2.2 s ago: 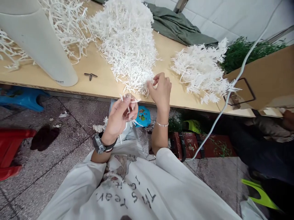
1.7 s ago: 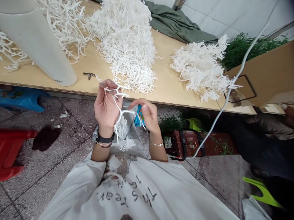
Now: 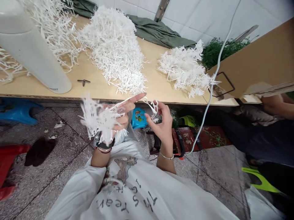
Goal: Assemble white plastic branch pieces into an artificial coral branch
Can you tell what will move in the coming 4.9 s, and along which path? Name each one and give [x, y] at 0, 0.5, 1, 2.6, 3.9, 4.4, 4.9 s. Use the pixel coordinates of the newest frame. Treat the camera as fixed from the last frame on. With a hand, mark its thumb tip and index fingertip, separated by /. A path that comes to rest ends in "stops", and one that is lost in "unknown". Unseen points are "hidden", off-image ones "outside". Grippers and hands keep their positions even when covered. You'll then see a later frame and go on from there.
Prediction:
white plastic branch with sprigs: [113, 113] [149, 122] [142, 125] [114, 112] [105, 115] [108, 116] [89, 117]
left hand: [124, 94]/[138, 97] [144, 108]/[150, 109] [145, 109]/[146, 117] [110, 103]/[111, 124] [96, 93]/[102, 120] [109, 99]/[111, 118] [93, 93]/[92, 115]
right hand: [146, 116]/[154, 100] [153, 135]/[149, 108] [159, 115]/[155, 120] [165, 58]/[162, 76] unknown

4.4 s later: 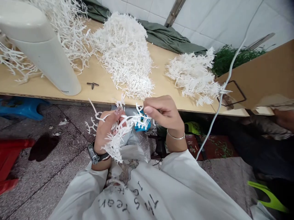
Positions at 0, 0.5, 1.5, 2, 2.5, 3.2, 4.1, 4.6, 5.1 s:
white plastic branch with sprigs: [119, 125] [99, 125] [122, 117] [127, 116] [113, 117] [123, 119] [139, 122] [130, 120] [122, 118]
left hand: [120, 108]/[121, 127] [106, 101]/[102, 122] [122, 97]/[121, 113] [129, 101]/[127, 119] [112, 97]/[109, 120] [128, 103]/[126, 117] [145, 121]/[140, 136] unknown
right hand: [144, 116]/[155, 122] outside/[210, 94] [145, 105]/[141, 116] [151, 99]/[145, 113] [156, 73]/[155, 80] [139, 106]/[136, 121] [171, 78]/[172, 97] [149, 75]/[150, 72] [152, 72]/[141, 94]

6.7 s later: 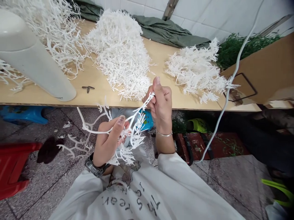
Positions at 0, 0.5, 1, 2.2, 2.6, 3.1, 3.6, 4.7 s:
white plastic branch with sprigs: [119, 130] [110, 127] [109, 129] [94, 136] [101, 128] [113, 124] [121, 122] [122, 125]
small white plastic sprig: hidden [147, 107] [144, 107] [175, 100] [156, 103] hidden hidden hidden
left hand: [124, 117]/[125, 133] [114, 120]/[113, 140] [109, 115]/[113, 133] [93, 122]/[94, 142] [101, 107]/[104, 124] [109, 101]/[116, 107] [132, 112]/[132, 116] [131, 109]/[134, 112]
right hand: [156, 77]/[149, 98] [150, 98]/[156, 116] [144, 102]/[154, 110] [186, 94]/[180, 109] [162, 100]/[157, 106] [151, 77]/[151, 76] [133, 117]/[133, 117] [150, 92]/[146, 96]

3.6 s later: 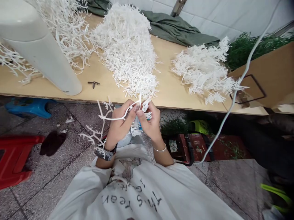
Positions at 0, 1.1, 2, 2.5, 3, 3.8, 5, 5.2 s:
white plastic branch with sprigs: [126, 117] [127, 120] [121, 136] [121, 118] [122, 114] [119, 116] [127, 119] [126, 118]
left hand: [139, 107]/[138, 112] [137, 104]/[140, 108] [121, 109]/[122, 127] [106, 97]/[139, 99] unknown
right hand: [140, 112]/[139, 112] [158, 88]/[152, 92] [211, 94]/[177, 108] [156, 70]/[153, 72] [128, 110]/[132, 97] [129, 120]/[130, 100] [143, 107]/[142, 122] [139, 107]/[144, 119]

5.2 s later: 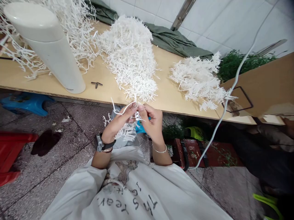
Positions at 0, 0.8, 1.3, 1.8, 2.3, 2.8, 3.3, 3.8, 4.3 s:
white plastic branch with sprigs: [126, 117] [136, 128] [119, 115] [123, 111] [132, 127] [135, 136] [130, 128] [121, 122] [131, 132]
left hand: [138, 107]/[139, 110] [141, 121]/[132, 128] [126, 108]/[127, 115] [135, 105]/[135, 115] [128, 113]/[123, 131] [140, 117]/[128, 138] [150, 128]/[141, 139] [148, 121]/[132, 93] [150, 127]/[143, 130]
right hand: [140, 107]/[144, 120] [153, 113]/[154, 126] [154, 81]/[151, 94] [150, 93]/[139, 103] [149, 117]/[154, 133] [162, 128]/[162, 139] [145, 122]/[145, 130] [148, 119]/[150, 134] [151, 120]/[150, 132]

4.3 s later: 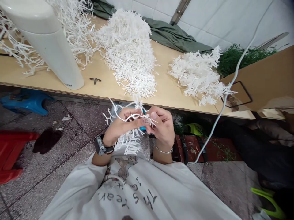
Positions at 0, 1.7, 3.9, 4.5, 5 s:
white plastic branch with sprigs: [130, 124] [126, 129] [148, 135] [141, 114] [138, 111]
left hand: [148, 119]/[142, 123] [112, 104]/[123, 125] [156, 127]/[152, 137] [140, 106]/[142, 109] [137, 104]/[141, 106]
right hand: [150, 112]/[148, 124] [166, 107]/[157, 126] [165, 111]/[162, 120] [150, 74]/[153, 68] [147, 97]/[146, 113]

